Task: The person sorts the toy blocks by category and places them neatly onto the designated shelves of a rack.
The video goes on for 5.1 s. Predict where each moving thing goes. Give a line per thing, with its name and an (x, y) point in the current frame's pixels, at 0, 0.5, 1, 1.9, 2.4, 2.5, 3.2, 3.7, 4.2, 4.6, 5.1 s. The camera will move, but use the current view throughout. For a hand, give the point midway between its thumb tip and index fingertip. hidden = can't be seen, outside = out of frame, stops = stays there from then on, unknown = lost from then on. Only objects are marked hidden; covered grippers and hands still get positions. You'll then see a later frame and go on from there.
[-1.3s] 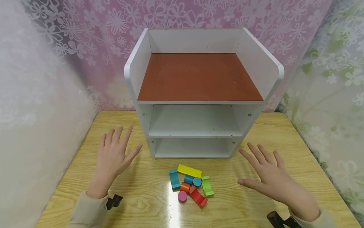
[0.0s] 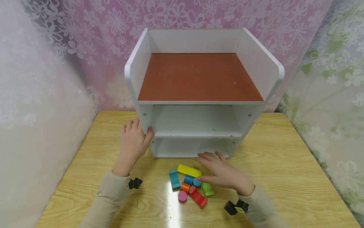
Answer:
teal arch block: (175, 179) (175, 179) (175, 180) (174, 178) (173, 176) (173, 175) (179, 158) (179, 128) (180, 93) (178, 83) (175, 83)
right hand: (199, 168) (183, 172) (175, 179) (173, 177) (172, 175) (172, 174) (177, 158) (177, 129) (177, 94) (177, 82) (174, 82)

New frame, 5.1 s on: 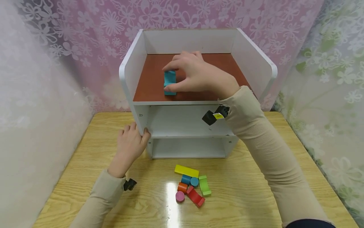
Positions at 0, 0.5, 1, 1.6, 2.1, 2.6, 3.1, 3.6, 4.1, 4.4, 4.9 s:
left hand: (148, 127) (149, 127) (148, 127) (148, 128) (148, 129) (148, 126) (147, 118) (148, 117) unknown
right hand: (169, 82) (167, 82) (169, 91) (192, 124) (206, 149) (212, 165) (211, 176) (209, 184) (207, 186) (207, 185) (209, 181)

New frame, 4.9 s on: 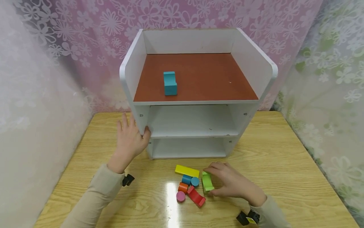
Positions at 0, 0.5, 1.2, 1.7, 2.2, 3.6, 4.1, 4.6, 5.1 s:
lime green arch block: (208, 182) (208, 177) (211, 163) (210, 144) (206, 115) (197, 83) stops
right hand: (209, 181) (210, 177) (215, 162) (211, 144) (207, 114) (198, 81) (198, 77) (204, 89) (206, 126)

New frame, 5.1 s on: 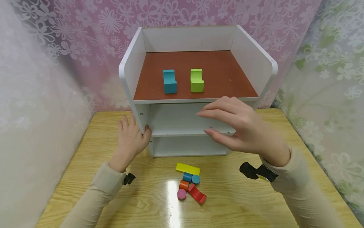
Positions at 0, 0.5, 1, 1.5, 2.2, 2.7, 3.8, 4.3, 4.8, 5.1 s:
red arch block: (197, 194) (197, 194) (197, 194) (197, 194) (197, 195) (197, 195) (198, 192) (201, 188) (209, 175) (216, 167)
right hand: (206, 124) (205, 152) (203, 177) (202, 194) (200, 194) (199, 193) (199, 191) (202, 187) (211, 175) (217, 168)

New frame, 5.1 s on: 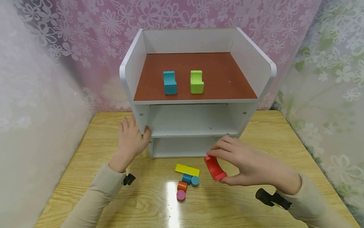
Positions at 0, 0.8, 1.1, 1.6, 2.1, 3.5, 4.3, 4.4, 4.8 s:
red arch block: (215, 168) (223, 140) (227, 118) (226, 82) (224, 79) (224, 84) stops
right hand: (216, 168) (224, 139) (229, 117) (230, 85) (228, 81) (230, 82) (219, 134) (218, 136) (213, 155)

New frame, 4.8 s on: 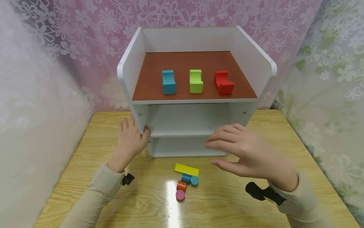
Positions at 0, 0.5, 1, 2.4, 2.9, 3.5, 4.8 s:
yellow rectangular block: (187, 170) (187, 170) (187, 170) (190, 170) (192, 168) (191, 163) (189, 126)
right hand: (212, 155) (201, 166) (200, 169) (198, 170) (200, 167) (201, 163) (199, 128)

